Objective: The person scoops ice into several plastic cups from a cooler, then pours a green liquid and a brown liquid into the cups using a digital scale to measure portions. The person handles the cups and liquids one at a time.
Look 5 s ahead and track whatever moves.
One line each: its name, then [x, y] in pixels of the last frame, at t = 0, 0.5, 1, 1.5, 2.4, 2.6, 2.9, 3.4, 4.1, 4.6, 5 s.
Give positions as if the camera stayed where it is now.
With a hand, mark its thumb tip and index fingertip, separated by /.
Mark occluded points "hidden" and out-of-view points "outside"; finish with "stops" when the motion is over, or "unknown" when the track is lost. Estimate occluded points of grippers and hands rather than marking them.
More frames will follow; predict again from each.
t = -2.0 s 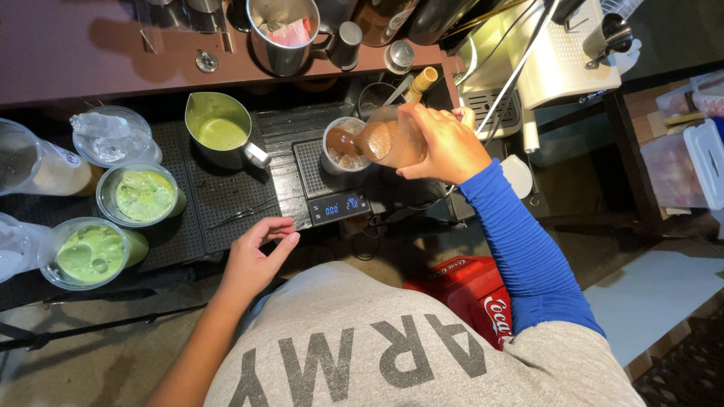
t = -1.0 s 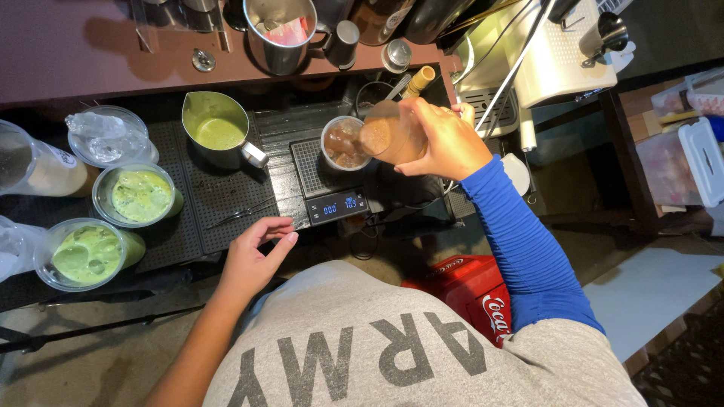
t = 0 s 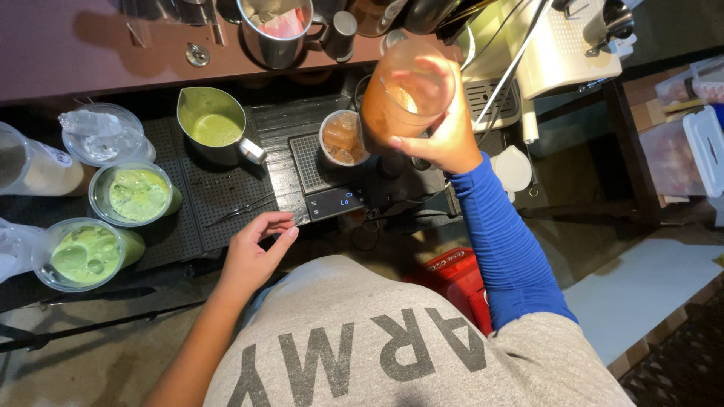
tall translucent cup of brown drink: [405, 96] [444, 111] [409, 121] [392, 132] [388, 134] [388, 134] [388, 132] [402, 102] [417, 115] [455, 117] [477, 137]
left hand: [295, 232]/[292, 217] [297, 232]/[294, 218] [295, 231]/[292, 217] [291, 234]/[287, 219] [286, 233]/[283, 219] [286, 233]/[283, 220] [286, 233]/[283, 218] [288, 233]/[285, 219] [307, 214]/[302, 199] [310, 230]/[317, 202] [364, 186]/[334, 127]
right hand: [394, 143]/[423, 65] [459, 153]/[460, 62] [404, 161]/[423, 90] [395, 170]/[403, 102] [397, 173]/[396, 108] [398, 173]/[397, 108] [397, 172]/[397, 105] [388, 152]/[414, 72] [399, 157]/[434, 85] [438, 160]/[476, 93] [463, 173]/[494, 106]

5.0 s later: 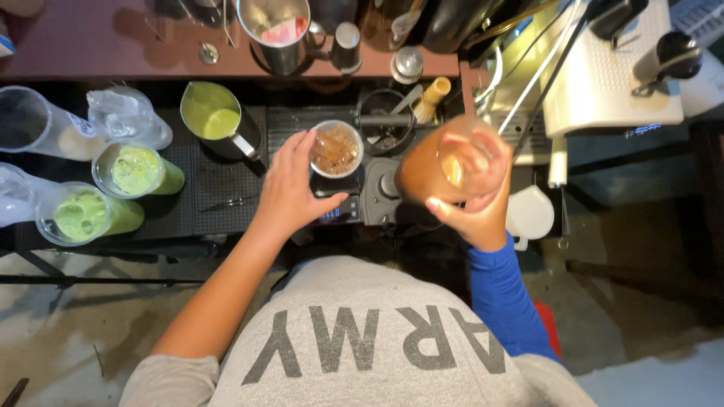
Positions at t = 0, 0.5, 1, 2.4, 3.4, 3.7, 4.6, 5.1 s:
tall translucent cup of brown drink: [452, 165] [450, 172] [400, 172] [343, 188] [405, 190] [416, 190] [371, 154] [350, 152]
clear plastic cup with ice: [336, 151] [312, 133] [72, 4] [48, 5] stops
clear plastic cup with ice: [127, 120] [127, 120] [127, 120] [141, 108] [299, 144] [335, 153] [326, 154] [326, 154]
left hand: [341, 196]/[310, 132] [328, 160]/[289, 81] [109, 29]/outside [168, 122]/[86, 57] [301, 176]/[295, 93] [337, 181]/[338, 113] [287, 231]/[277, 181] [269, 222]/[264, 192]
right hand: [430, 201]/[478, 133] [430, 208]/[471, 146] [380, 209]/[415, 143] [321, 222]/[359, 163] [378, 217]/[431, 165] [389, 217]/[442, 170] [371, 194]/[387, 129] [360, 190]/[362, 125]

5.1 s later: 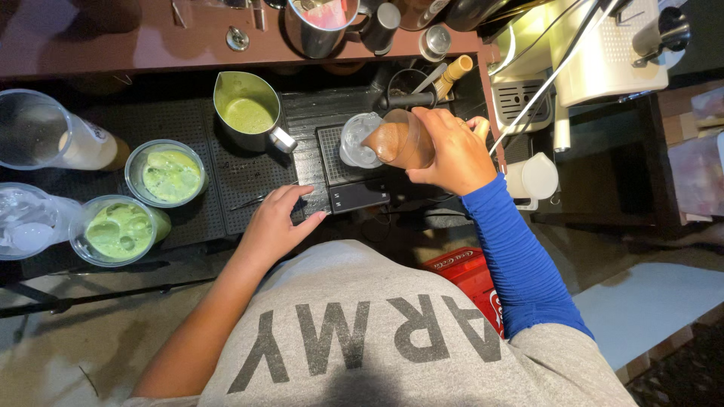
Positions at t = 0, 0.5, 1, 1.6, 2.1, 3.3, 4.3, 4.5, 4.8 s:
tall translucent cup of brown drink: [402, 139] [407, 140] [409, 140] [408, 134] [417, 113] [249, 179] [247, 165] stops
thin metal utensil: [248, 202] [248, 202] [248, 202] [248, 202] [248, 202] hidden [260, 209] [264, 213] [374, 219]
left hand: [322, 216]/[309, 187] [319, 216]/[307, 189] [319, 217]/[308, 191] [318, 218]/[307, 192] [315, 218]/[305, 193] [239, 254]/[234, 236] [248, 219]/[241, 218] [252, 219]/[247, 216] [278, 246]/[276, 240]
right hand: [411, 175]/[416, 112] [415, 177]/[418, 114] [419, 177]/[422, 113] [414, 173]/[420, 107] [401, 153]/[438, 79] [242, 212]/[267, 156] [284, 219]/[276, 196] [285, 219]/[281, 215] [394, 222]/[394, 216]

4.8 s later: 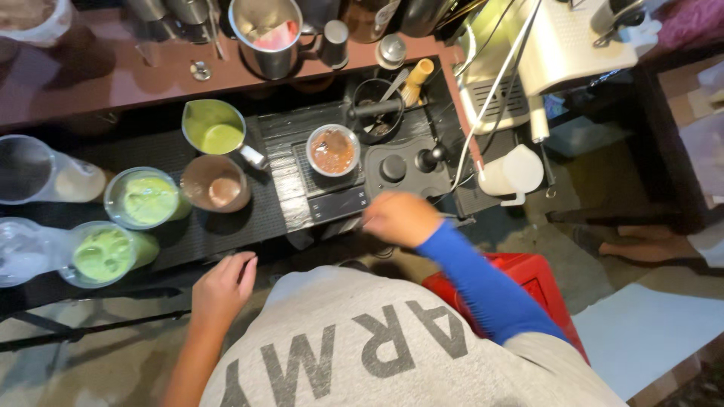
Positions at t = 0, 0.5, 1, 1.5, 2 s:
tall translucent cup of brown drink: [216, 184] [216, 184] [213, 189] [191, 161] [112, 117]
left hand: [254, 259]/[252, 253] [273, 257]/[274, 244] [239, 286]/[222, 273] [146, 303]/[139, 294] [50, 189]/outside
right hand: [370, 227]/[371, 221] [415, 144]/[424, 131] [220, 226]/[194, 157] [186, 198]/[154, 117] [84, 145]/[69, 68]

